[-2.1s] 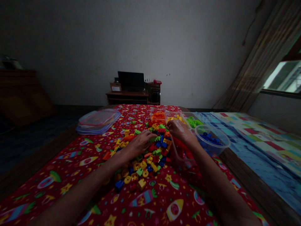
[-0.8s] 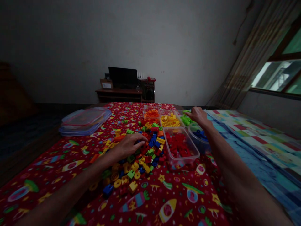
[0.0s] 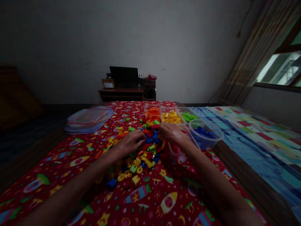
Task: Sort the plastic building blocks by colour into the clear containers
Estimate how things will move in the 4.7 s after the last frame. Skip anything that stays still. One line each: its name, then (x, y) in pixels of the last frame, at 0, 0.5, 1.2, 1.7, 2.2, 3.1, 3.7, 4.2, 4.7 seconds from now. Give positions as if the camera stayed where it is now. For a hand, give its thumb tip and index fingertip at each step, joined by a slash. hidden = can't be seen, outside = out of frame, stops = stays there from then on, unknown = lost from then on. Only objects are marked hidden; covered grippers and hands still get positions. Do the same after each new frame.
left hand: (143, 141)/(145, 142) (138, 141)/(140, 141) (139, 140)/(141, 141) (141, 141)/(140, 143) (149, 105)/(149, 102) (137, 136)/(140, 136) (141, 140)/(147, 132) (147, 146)/(149, 144) (144, 146)/(148, 142)
right hand: (162, 133)/(160, 133) (161, 137)/(159, 137) (159, 136)/(159, 136) (160, 135)/(159, 135) (159, 136)/(160, 136) (173, 110)/(174, 108) (156, 131)/(150, 128) (161, 131)/(154, 127) (171, 126)/(166, 125)

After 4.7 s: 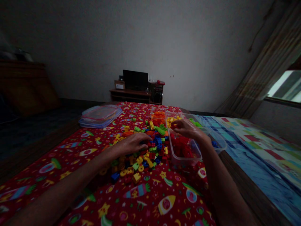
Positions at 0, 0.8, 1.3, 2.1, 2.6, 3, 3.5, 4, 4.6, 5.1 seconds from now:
orange block: hidden hidden hidden hidden hidden hidden (127, 134) (127, 134) (134, 131) hidden
left hand: (148, 146)/(152, 143) (150, 138)/(151, 131) (135, 130)/(137, 130) (134, 136)/(136, 135) (137, 134)/(138, 129) (145, 138)/(148, 132) (125, 132)/(129, 131) (126, 134)/(128, 135) (131, 129)/(133, 130) (155, 109)/(154, 105)
right hand: (175, 129)/(170, 128) (151, 140)/(148, 136) (171, 129)/(174, 132) (180, 129)/(181, 128) (161, 132)/(161, 133) (150, 137)/(147, 136) (179, 127)/(178, 130) (172, 130)/(170, 130) (155, 144)/(153, 147) (154, 144)/(153, 146)

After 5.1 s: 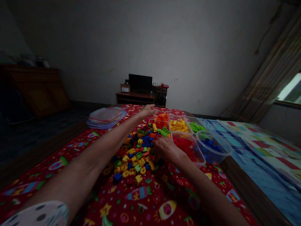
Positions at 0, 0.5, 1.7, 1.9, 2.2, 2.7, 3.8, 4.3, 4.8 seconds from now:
long yellow block: (155, 127) (155, 127) (155, 127) (155, 127) (155, 127) (155, 127) hidden (152, 128) (154, 137)
left hand: (158, 111)/(157, 108) (124, 148)/(131, 146) (155, 114)/(155, 119) unknown
right hand: (157, 146)/(155, 148) (159, 145)/(157, 147) (158, 145)/(154, 145) (158, 145)/(155, 145) (158, 145)/(154, 144) (158, 145)/(153, 143) (157, 145)/(153, 143) (157, 145)/(153, 143) (161, 138)/(160, 136)

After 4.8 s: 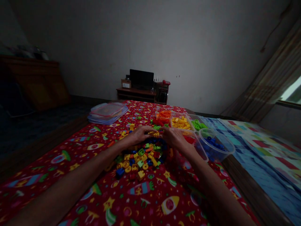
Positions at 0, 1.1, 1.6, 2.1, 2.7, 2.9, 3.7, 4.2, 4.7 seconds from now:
long green studded block: (157, 127) (157, 127) (157, 127) (156, 129) (156, 127) (159, 128) (192, 110) hidden hidden
left hand: (151, 136)/(156, 132) (149, 137)/(153, 137) (154, 131)/(156, 128) (152, 131)/(154, 128) (152, 127)/(154, 126) (155, 128)/(157, 127) (155, 126)/(158, 126) (153, 128)/(156, 128) (145, 131)/(149, 129)
right hand: (163, 135)/(162, 133) (170, 132)/(168, 132) (167, 136)/(165, 138) (182, 123)/(179, 121) (177, 124)/(174, 122) (167, 132)/(164, 130) (195, 115)/(196, 115) (171, 126)/(168, 128) (169, 129)/(165, 128)

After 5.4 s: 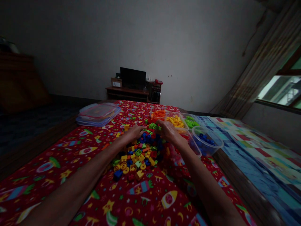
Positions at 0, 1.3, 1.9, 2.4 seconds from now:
green block: (152, 126) (146, 127) (155, 130) hidden
left hand: (143, 132)/(147, 131) (145, 130)/(144, 126) (154, 133)/(156, 126) (149, 128)/(149, 128)
right hand: (156, 131)/(155, 127) (166, 123)/(165, 125) (158, 133)/(156, 133) (160, 137)/(164, 138)

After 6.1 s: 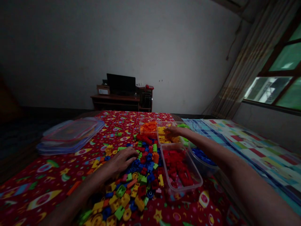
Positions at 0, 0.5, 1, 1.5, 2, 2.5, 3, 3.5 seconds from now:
pile of mixed-colour blocks: (126, 179) (126, 179) (126, 179) (126, 179) (126, 171) (128, 168) (126, 175) (126, 176)
left hand: (136, 157)/(138, 158) (136, 157)/(138, 158) (136, 157)/(138, 158) (137, 157)/(140, 158) (91, 215)/(99, 179) (118, 206)/(121, 172) (100, 178)/(108, 162) (119, 137)/(123, 134)

